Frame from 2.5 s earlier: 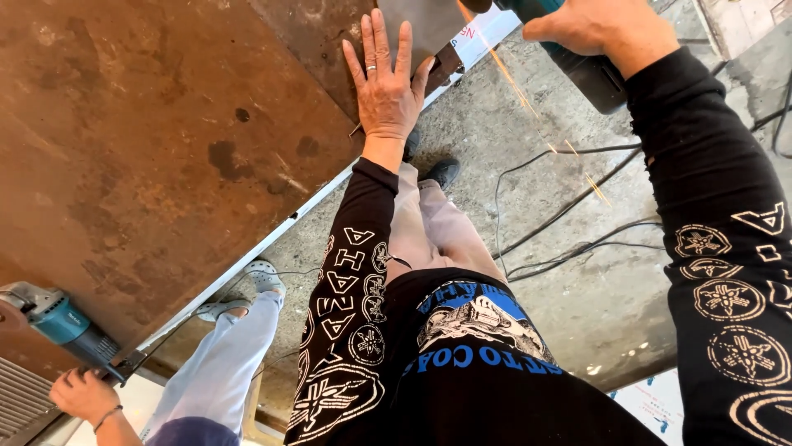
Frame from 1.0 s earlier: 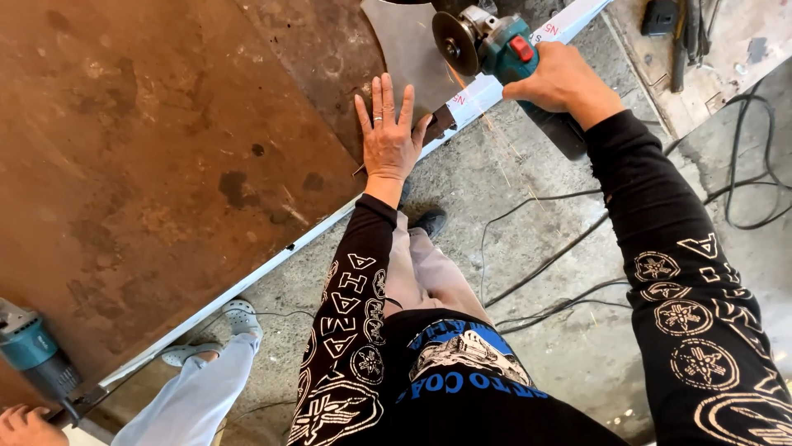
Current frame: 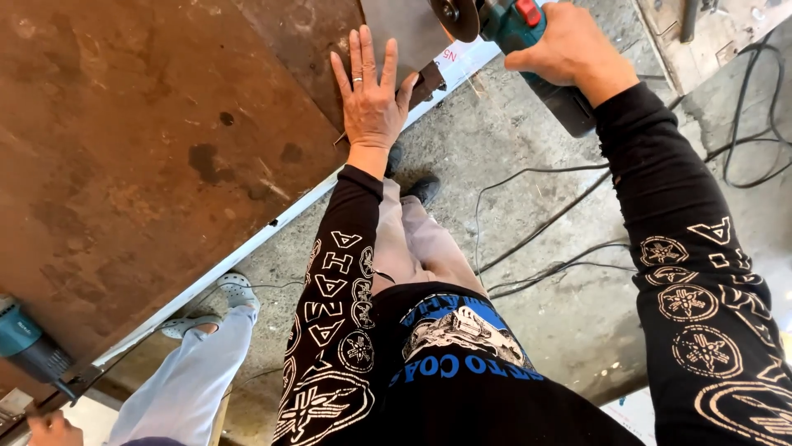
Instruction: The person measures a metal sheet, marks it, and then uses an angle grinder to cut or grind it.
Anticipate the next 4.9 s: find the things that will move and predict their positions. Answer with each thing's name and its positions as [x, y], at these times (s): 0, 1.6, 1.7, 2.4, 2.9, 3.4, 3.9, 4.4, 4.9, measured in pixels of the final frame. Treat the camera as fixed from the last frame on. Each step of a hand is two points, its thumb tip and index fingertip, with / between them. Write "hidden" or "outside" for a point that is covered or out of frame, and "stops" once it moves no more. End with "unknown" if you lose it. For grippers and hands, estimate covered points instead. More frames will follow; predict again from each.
teal cordless angle grinder with red switch: [521, 27] [523, 81] [522, 80] [529, 75] [528, 111] [515, 87] [518, 82] [515, 74] [512, 64]
right hand: [511, 63]/[530, 21] [515, 107]/[544, 86] [515, 107]/[544, 85] [517, 100]/[543, 68] [515, 106]/[515, 105] [510, 104]/[515, 99] [512, 104]/[517, 94] [503, 93]/[520, 79] [502, 91]/[518, 70]

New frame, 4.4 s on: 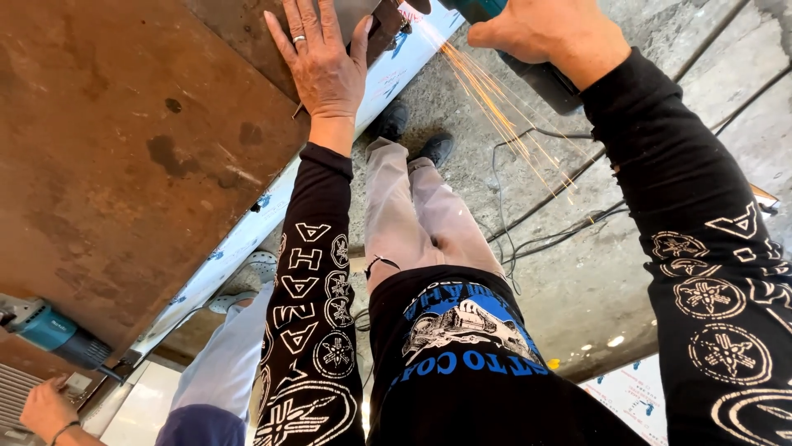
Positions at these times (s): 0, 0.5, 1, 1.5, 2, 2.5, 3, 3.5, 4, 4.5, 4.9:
teal cordless angle grinder with red switch: [488, 9] outside outside outside outside outside outside outside outside outside outside
right hand: [475, 36]/[497, 13] [473, 33]/[492, 2] [465, 24]/outside [459, 16]/outside [455, 10]/outside outside outside outside [471, 21]/outside [481, 39]/[514, 3] [481, 40]/[511, 6]

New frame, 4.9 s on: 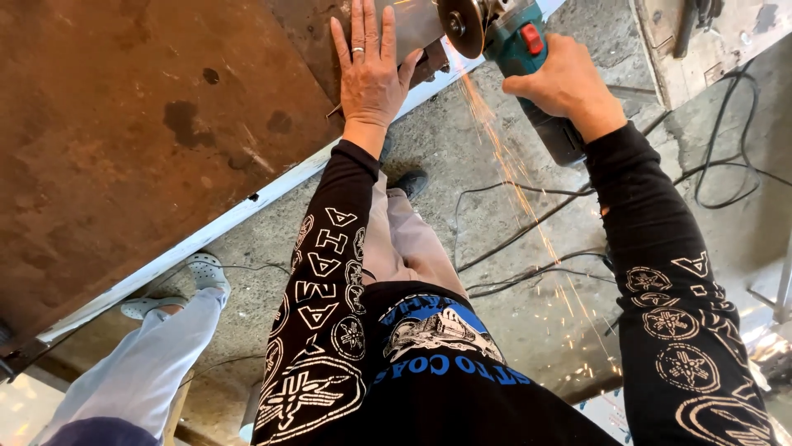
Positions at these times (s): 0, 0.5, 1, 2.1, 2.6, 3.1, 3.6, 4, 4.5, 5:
teal cordless angle grinder with red switch: [523, 52] [505, 7] [509, 12] [544, 49] [537, 36] [540, 41] [532, 15] outside outside [539, 34]
right hand: [509, 83]/[534, 64] [491, 41]/[520, 17] [494, 48]/[526, 28] [532, 83]/[555, 65] [525, 70]/[549, 48] [525, 74]/[553, 49] [519, 50]/[552, 27] [508, 26]/outside [512, 34]/[546, 8] [526, 68]/[550, 44]

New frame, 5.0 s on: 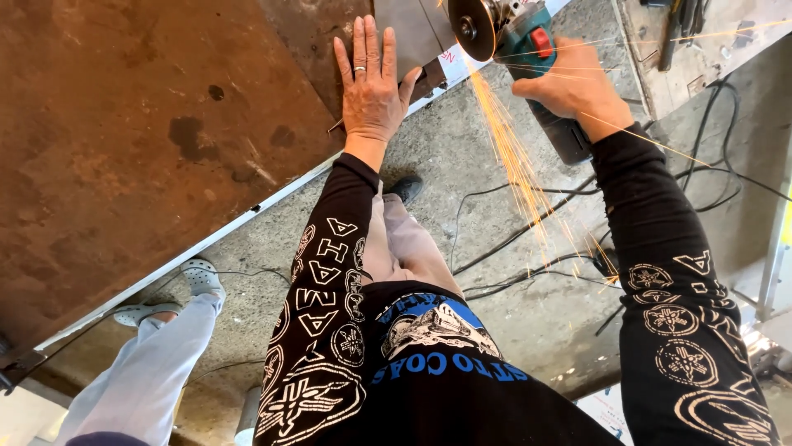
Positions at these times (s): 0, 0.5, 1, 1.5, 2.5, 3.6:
teal cordless angle grinder with red switch: [531, 55] [530, 54] [523, 34] [530, 52] [525, 42] [524, 33]
right hand: [518, 86]/[542, 64] [519, 86]/[543, 65] [513, 67]/[540, 47] [519, 85]/[542, 63] [515, 76]/[537, 55] [514, 66]/[544, 44]

